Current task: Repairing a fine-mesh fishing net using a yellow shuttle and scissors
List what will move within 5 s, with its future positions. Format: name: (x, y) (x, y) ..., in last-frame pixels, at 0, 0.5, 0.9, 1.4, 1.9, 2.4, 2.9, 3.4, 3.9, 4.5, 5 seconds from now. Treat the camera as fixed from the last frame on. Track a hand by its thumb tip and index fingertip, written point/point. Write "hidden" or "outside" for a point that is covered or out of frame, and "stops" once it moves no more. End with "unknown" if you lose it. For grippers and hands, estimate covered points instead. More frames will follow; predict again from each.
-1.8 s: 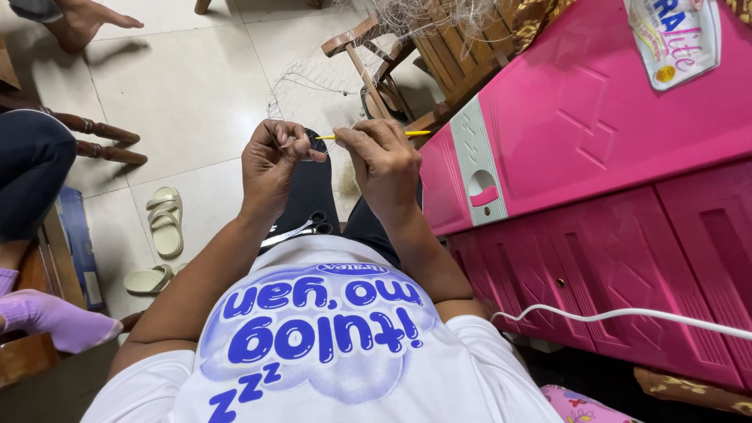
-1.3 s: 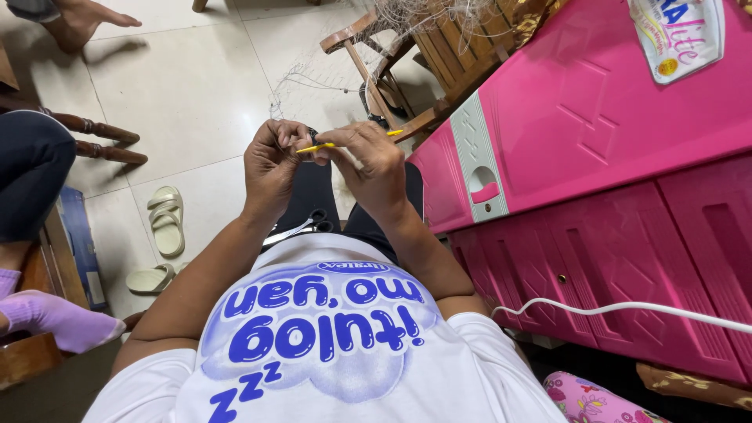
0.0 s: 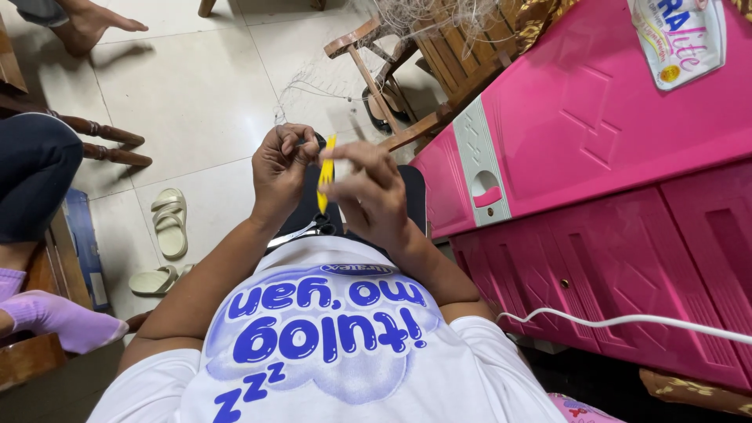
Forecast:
yellow netting shuttle: (327, 174) (407, 200) (326, 210) (332, 210) (360, 223) (383, 220) (366, 224) (360, 225) (375, 225) (356, 227) (315, 203)
fine-mesh fishing net: (298, 100) (295, 100) (300, 102) (301, 104) (295, 99) (294, 102) (299, 103) (300, 105) (297, 98) (298, 101) (281, 105)
left hand: (313, 142)/(291, 155) (303, 137)/(281, 151) (309, 149)/(288, 151) (319, 144)/(289, 147) (308, 142)/(279, 144) (305, 144)/(273, 142) (319, 153)/(281, 146) (326, 155)/(287, 149) (306, 142)/(271, 141) (318, 150)/(277, 153) (304, 144)/(266, 158)
right hand: (325, 186)/(317, 194) (373, 188)/(368, 166) (287, 218)/(274, 173) (278, 221)/(271, 162) (312, 242)/(296, 205) (350, 224)/(330, 202) (325, 233)/(299, 215) (320, 236)/(292, 221) (334, 235)/(310, 218) (307, 245)/(281, 229) (251, 240)/(233, 199)

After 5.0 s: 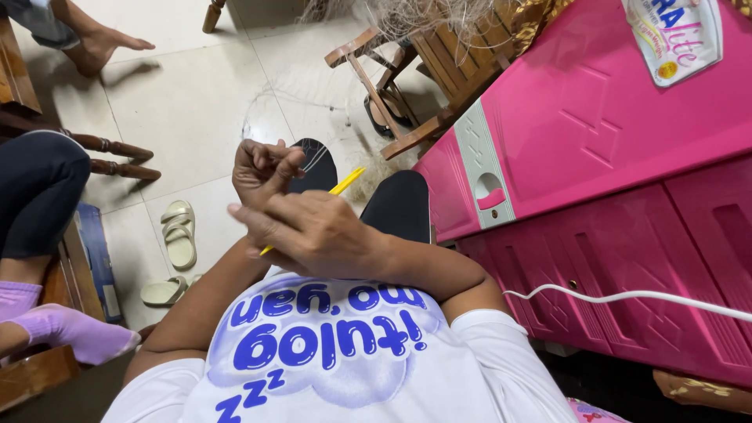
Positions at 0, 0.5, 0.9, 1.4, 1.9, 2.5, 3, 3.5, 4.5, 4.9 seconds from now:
yellow netting shuttle: (313, 210) (371, 142) (369, 140) (352, 134) (338, 137) (277, 189) (376, 121) (365, 119) (449, 191) (313, 299)
fine-mesh fishing net: (280, 118) (287, 118) (286, 117) (287, 116) (292, 110) (294, 108) (288, 109) (286, 113) (283, 105) (301, 110)
left hand: (303, 154)/(267, 169) (299, 151)/(271, 160) (302, 152)/(271, 158) (299, 150)/(273, 154) (301, 153)/(277, 156) (298, 153)/(279, 156) (312, 153)/(276, 157) (308, 154)/(274, 157) (285, 130)/(269, 146) (316, 152)/(289, 149)
right hand: (252, 249)/(233, 209) (331, 142)/(322, 108) (329, 140)/(324, 129) (318, 135)/(329, 136) (299, 150)/(289, 133) (263, 202)/(262, 196) (313, 132)/(310, 121) (325, 133)/(332, 140) (457, 240)/(419, 209) (297, 347)/(262, 353)

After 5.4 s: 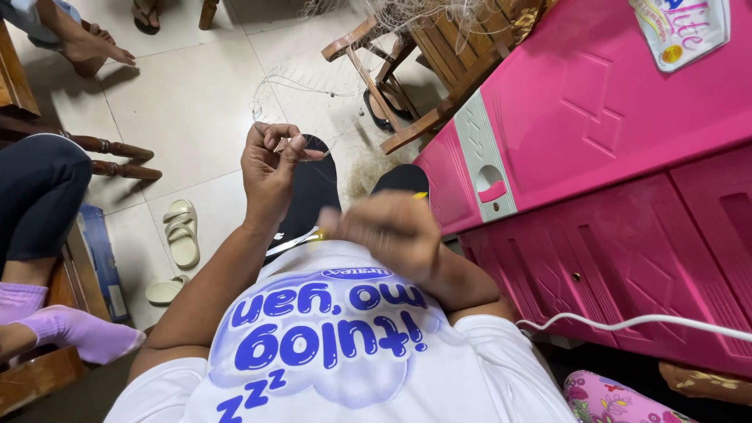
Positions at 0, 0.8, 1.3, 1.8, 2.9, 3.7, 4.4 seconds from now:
yellow netting shuttle: (370, 215) (337, 147) (338, 170) (406, 156) (371, 173) (329, 192) (311, 200)
black-handled scissors: (301, 240) (301, 240) (301, 240) (301, 240) (301, 240) (301, 240) (321, 234)
fine-mesh fishing net: (287, 101) (288, 106) (302, 108) (301, 109) (333, 85) (330, 79) (339, 78)
left hand: (299, 135)/(273, 147) (296, 138)/(277, 151) (318, 146)/(295, 157) (325, 147)/(292, 155) (337, 124)/(325, 124) (327, 106)/(320, 108) (328, 127)/(320, 111)
right hand: (309, 241)/(305, 242) (331, 143)/(326, 141) (341, 176)/(340, 173) (396, 160)/(375, 158) (372, 166)/(365, 160) (341, 214)/(327, 220) (322, 232)/(319, 224)

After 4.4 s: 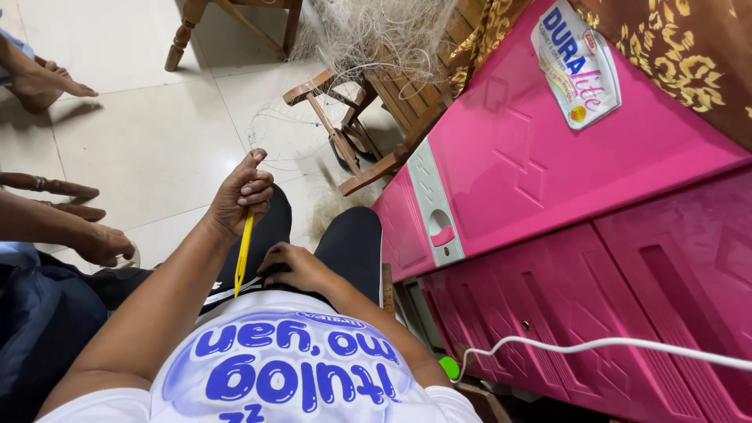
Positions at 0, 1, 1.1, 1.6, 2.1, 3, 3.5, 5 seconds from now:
yellow netting shuttle: (244, 247) (243, 252) (242, 254) (233, 257) (224, 263) (224, 265) (223, 264) (212, 237)
black-handled scissors: (256, 282) (321, 219) (318, 220) (319, 222) (300, 221) (291, 208) (291, 209) (401, 165)
fine-mesh fishing net: (276, 127) (271, 130) (267, 131) (272, 136) (268, 136) (265, 136) (262, 135) (259, 142)
left hand: (265, 174)/(257, 158) (261, 194)/(257, 160) (246, 175)/(253, 157) (269, 191)/(259, 167) (262, 203)/(256, 172) (260, 204)/(255, 174) (257, 204)/(252, 172) (202, 158)/(178, 142)
right hand: (261, 279)/(259, 270) (327, 253)/(320, 245) (335, 251)/(318, 247) (339, 252)/(322, 251) (319, 250)/(311, 247) (301, 237)/(305, 236) (298, 236)/(310, 234) (397, 168)/(381, 174)

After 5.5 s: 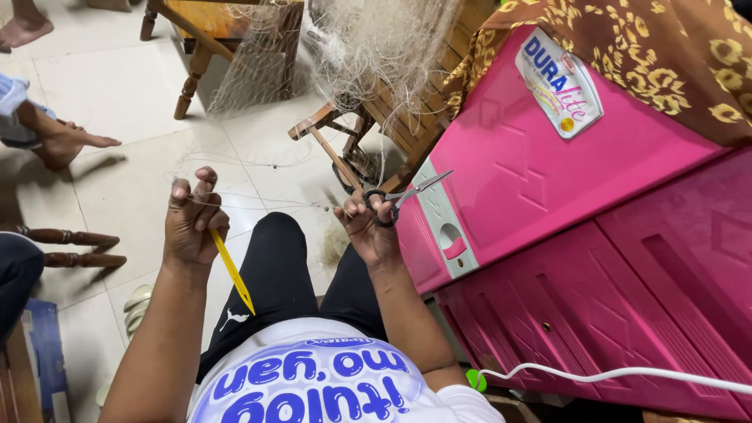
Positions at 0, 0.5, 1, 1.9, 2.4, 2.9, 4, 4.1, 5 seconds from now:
yellow netting shuttle: (230, 267) (234, 251) (249, 254) (252, 266) (246, 263) (248, 261) (258, 266) stops
black-handled scissors: (405, 195) (396, 203) (382, 208) (371, 194) (376, 184) (344, 190) (332, 192) (331, 192) (323, 183)
fine-mesh fishing net: (264, 182) (267, 179) (240, 175) (233, 178) (222, 170) (218, 165) (234, 171) stops
left hand: (204, 194)/(180, 199) (195, 178)/(179, 187) (142, 178)/(269, 159) (154, 177)/(274, 163) (148, 178)/(256, 168) (145, 174)/(248, 166) (169, 174)/(265, 172) stops
right hand: (391, 202)/(377, 208) (372, 214)/(362, 218) (351, 221)/(349, 227) (349, 202)/(342, 207) (347, 198)/(343, 203) (339, 224)/(349, 236) (335, 224)/(339, 242) (334, 221)/(339, 239) (320, 219)/(336, 234)

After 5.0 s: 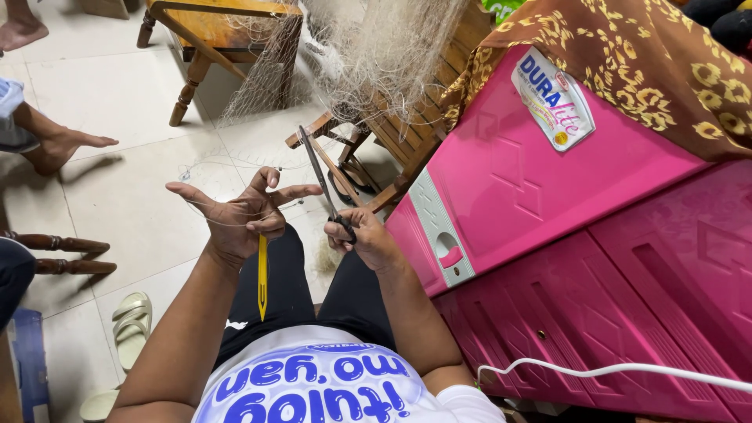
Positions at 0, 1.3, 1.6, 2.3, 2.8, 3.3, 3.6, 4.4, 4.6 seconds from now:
yellow netting shuttle: (262, 271) (266, 273) (266, 274) (251, 261) (262, 266) (268, 266) (269, 266) (328, 298) (384, 213)
black-handled scissors: (325, 190) (329, 183) (329, 184) (305, 299) (260, 323) stops
fine-mesh fishing net: (241, 176) (245, 180) (245, 180) (222, 162) (233, 168) (245, 169) stops
left hand: (172, 181)/(269, 180) (180, 184)/(278, 186) (179, 184)/(277, 186) (157, 172)/(257, 163) (175, 177)/(273, 169) (194, 174)/(303, 174) (198, 175)/(307, 175) (194, 175)/(291, 174) (199, 171)/(295, 174)
right hand: (323, 226)/(337, 241) (334, 217)/(348, 220) (332, 216)/(348, 220) (324, 304)/(330, 293) (282, 308)/(287, 307) (273, 300)/(291, 308) (274, 308)/(284, 305) (303, 293)/(295, 280) (373, 213)/(355, 226)

